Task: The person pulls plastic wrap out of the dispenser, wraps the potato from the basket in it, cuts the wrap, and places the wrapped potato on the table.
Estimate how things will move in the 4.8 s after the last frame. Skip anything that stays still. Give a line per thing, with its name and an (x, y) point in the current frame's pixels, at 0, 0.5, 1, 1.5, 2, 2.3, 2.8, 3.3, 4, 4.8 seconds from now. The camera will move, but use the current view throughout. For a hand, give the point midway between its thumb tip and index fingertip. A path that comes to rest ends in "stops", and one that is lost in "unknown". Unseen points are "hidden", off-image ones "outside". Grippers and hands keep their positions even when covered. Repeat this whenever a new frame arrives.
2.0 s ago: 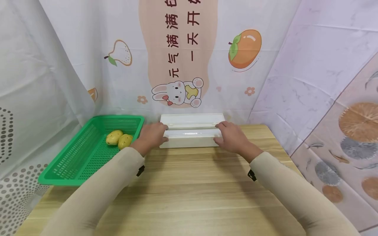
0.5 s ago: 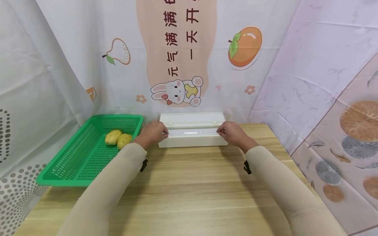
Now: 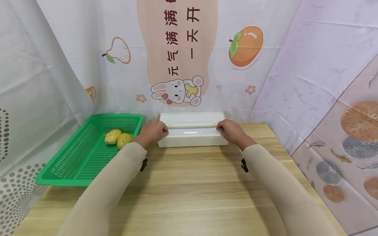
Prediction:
clear plastic wrap: (193, 132) (192, 130) (193, 129) (193, 129) (193, 128) (193, 128) (193, 126) (193, 125) (193, 123) (194, 121)
left hand: (165, 135) (164, 129) (166, 131) (163, 130) (162, 127) (161, 125) (159, 121) (157, 119) (156, 112) (155, 108)
right hand: (217, 130) (216, 128) (219, 126) (222, 128) (222, 127) (223, 126) (224, 123) (226, 120) (229, 116) (231, 111)

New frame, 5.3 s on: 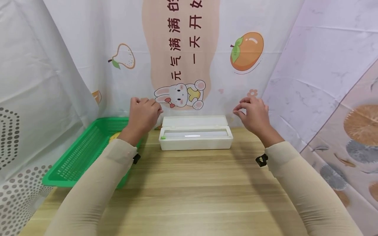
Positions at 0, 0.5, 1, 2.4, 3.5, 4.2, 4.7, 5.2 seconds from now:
clear plastic wrap: (197, 123) (197, 122) (198, 122) (198, 120) (198, 125) (199, 136) (201, 153) (201, 154)
left hand: (158, 108) (158, 106) (157, 106) (152, 103) (147, 117) (146, 138) (149, 168) (148, 170)
right hand: (235, 112) (237, 111) (239, 111) (245, 108) (252, 118) (257, 142) (256, 170) (257, 172)

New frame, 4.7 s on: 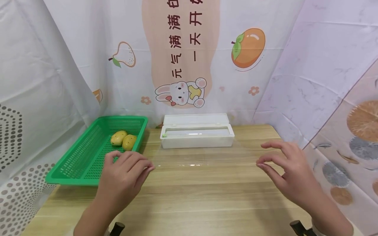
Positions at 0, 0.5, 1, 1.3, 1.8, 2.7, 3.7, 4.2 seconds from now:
clear plastic wrap: (202, 151) (203, 152) (201, 128) (201, 120) (201, 114) (202, 121) (202, 172) (200, 174)
left hand: (150, 167) (150, 169) (146, 119) (146, 103) (144, 91) (137, 106) (149, 212) (157, 217)
right hand: (258, 168) (259, 170) (261, 125) (260, 110) (261, 98) (274, 108) (264, 211) (249, 214)

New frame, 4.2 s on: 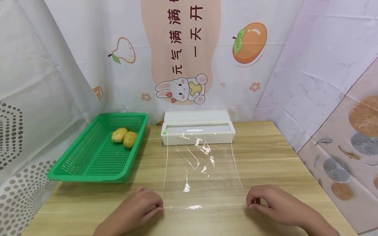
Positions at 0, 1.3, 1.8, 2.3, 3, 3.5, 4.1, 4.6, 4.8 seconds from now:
right hand: (250, 210) (234, 177) (229, 176) stops

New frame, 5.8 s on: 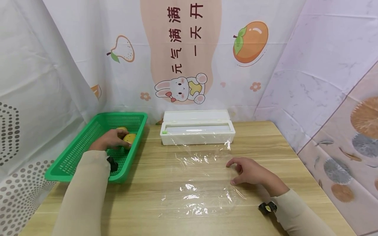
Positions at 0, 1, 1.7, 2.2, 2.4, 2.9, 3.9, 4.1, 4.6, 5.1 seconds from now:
yellow potato: (129, 140) (126, 128) (123, 115) (134, 117) (143, 121) (171, 137) (200, 168) (202, 174) (203, 178) (203, 179)
left hand: (126, 140) (120, 127) (116, 114) (125, 118) (135, 122) (166, 136) (195, 168) (196, 172) (197, 176) (196, 176)

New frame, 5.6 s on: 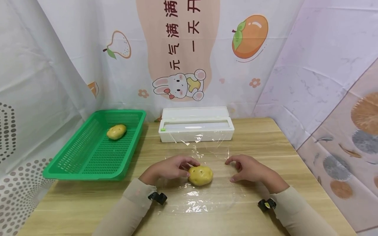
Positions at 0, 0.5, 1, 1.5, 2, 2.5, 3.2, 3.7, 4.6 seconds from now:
clear plastic wrap: (200, 172) (200, 172) (200, 172) (200, 172) (200, 170) (199, 166) (199, 163) stops
left hand: (193, 172) (185, 172) (169, 207) (164, 218) (164, 210) (165, 198) (165, 181) (166, 179) (167, 176)
right hand: (228, 174) (234, 174) (234, 197) (234, 212) (233, 206) (234, 193) (231, 177) (231, 176) (228, 179)

